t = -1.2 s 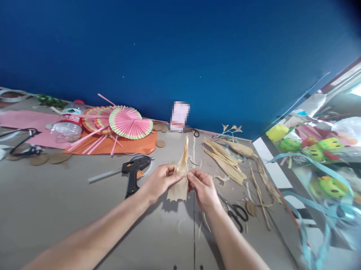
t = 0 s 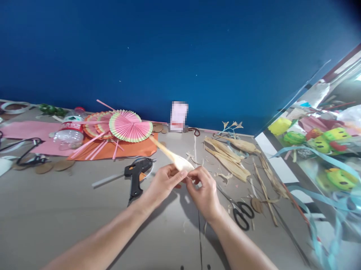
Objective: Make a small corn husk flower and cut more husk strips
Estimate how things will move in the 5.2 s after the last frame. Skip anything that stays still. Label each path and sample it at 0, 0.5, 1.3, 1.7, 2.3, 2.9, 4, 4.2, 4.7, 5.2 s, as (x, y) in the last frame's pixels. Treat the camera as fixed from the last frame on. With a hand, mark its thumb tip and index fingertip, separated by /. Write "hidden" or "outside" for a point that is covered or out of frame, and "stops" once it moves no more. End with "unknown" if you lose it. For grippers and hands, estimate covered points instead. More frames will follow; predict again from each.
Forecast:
dried corn husk leaf: (178, 160) (176, 166) (175, 167) (174, 166) (173, 165) (171, 160) (167, 157) stops
black-handled scissors: (236, 207) (236, 207) (236, 207) (236, 207) (237, 208) (211, 203) (196, 193) stops
left hand: (186, 169)/(186, 174) (184, 168)/(182, 178) (181, 168)/(175, 179) (179, 166)/(173, 177) (178, 163)/(176, 168) (177, 163)/(175, 162) (173, 160)/(172, 160) stops
right hand: (189, 179)/(188, 181) (188, 173)/(190, 177) (188, 173)/(188, 183) (180, 183)/(184, 193) (247, 217)/(245, 213) (211, 216)/(214, 212) (191, 201)/(196, 200) stops

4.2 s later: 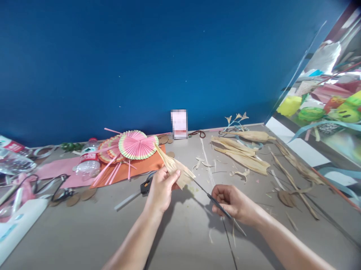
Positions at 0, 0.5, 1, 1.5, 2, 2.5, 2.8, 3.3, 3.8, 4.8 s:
dried corn husk leaf: (175, 168) (176, 168) (176, 168) (176, 168) (177, 168) (178, 168) (179, 168) (179, 165) (180, 162) (183, 164)
left hand: (182, 170)/(181, 170) (183, 171)/(184, 171) (183, 172)/(182, 171) (186, 174)/(186, 172) (186, 174)/(185, 174) (186, 176)/(186, 176) (190, 175)/(191, 170) (186, 175)/(191, 172) (180, 170)/(182, 170) (182, 171)/(183, 176)
right hand: (210, 208)/(216, 206) (210, 208)/(218, 205) (209, 206)/(216, 205) (208, 206)/(217, 204) (209, 206)/(218, 206) (210, 206)/(217, 207) (209, 206)/(216, 207) (210, 206)/(217, 209) (219, 211)/(222, 212) (214, 201)/(220, 200)

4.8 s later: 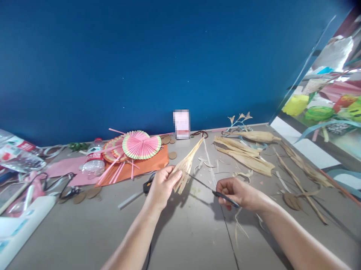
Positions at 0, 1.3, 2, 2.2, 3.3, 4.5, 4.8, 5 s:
dried corn husk leaf: (185, 164) (185, 160) (199, 152) (197, 142) stops
black-handled scissors: (217, 194) (212, 190) (213, 170) (210, 169) (209, 186) stops
small corn husk strip: hidden hidden (184, 159) (183, 159) (187, 161) (187, 164) stops
left hand: (183, 172)/(184, 176) (184, 169)/(182, 170) (181, 159)/(184, 158) (182, 161)/(184, 160) (189, 159)/(187, 164) (189, 163)/(188, 167) stops
right hand: (216, 202)/(222, 201) (210, 199)/(218, 197) (216, 170)/(217, 182) (210, 176)/(213, 180) (209, 195)/(213, 194) (208, 197)/(216, 194) stops

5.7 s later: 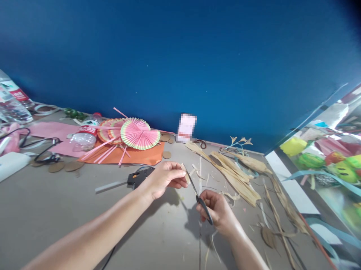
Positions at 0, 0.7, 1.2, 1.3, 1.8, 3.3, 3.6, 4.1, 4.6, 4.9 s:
small corn husk strip: (186, 175) (184, 179) (185, 180) (185, 180) (185, 181) (179, 182) stops
right hand: (193, 207)/(201, 207) (195, 210)/(204, 209) (195, 211)/(204, 209) (196, 212)/(205, 209) (198, 211)/(206, 209) (201, 210)/(208, 209) (200, 212)/(207, 211) (199, 213)/(207, 211) stops

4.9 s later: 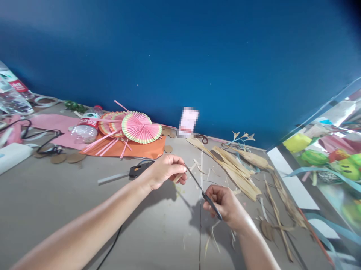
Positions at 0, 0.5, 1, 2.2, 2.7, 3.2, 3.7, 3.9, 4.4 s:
small corn husk strip: (179, 176) (180, 174) (181, 170) (181, 156) (181, 156) (183, 162) (185, 170) stops
left hand: (186, 170)/(184, 172) (187, 167)/(184, 169) (186, 169)/(184, 170) (186, 160)/(186, 161) (183, 159)/(186, 159) (187, 167)/(184, 169) (186, 171)/(183, 173) stops
right hand: (200, 208)/(209, 204) (200, 206)/(208, 203) (202, 206)/(208, 205) (198, 200)/(207, 199) (197, 198)/(206, 198) (200, 203)/(205, 201) (201, 210)/(209, 204) stops

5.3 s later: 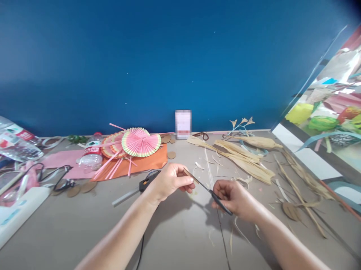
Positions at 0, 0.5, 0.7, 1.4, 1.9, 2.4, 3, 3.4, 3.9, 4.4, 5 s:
black-handled scissors: (214, 195) (218, 177) (219, 178) (223, 175) (209, 188) stops
small corn husk strip: (190, 180) (197, 178) (207, 186) (208, 191) (190, 164) stops
left hand: (195, 180)/(193, 183) (197, 176)/(202, 186) (203, 183)/(207, 194) (205, 192)/(205, 196) (194, 169)/(191, 173) (192, 167)/(189, 171) (192, 168)/(190, 172) stops
right hand: (210, 205)/(218, 200) (211, 190)/(213, 185) (212, 189)/(215, 183) (213, 187)/(220, 180) (205, 196)/(212, 192) (204, 200)/(212, 195) stops

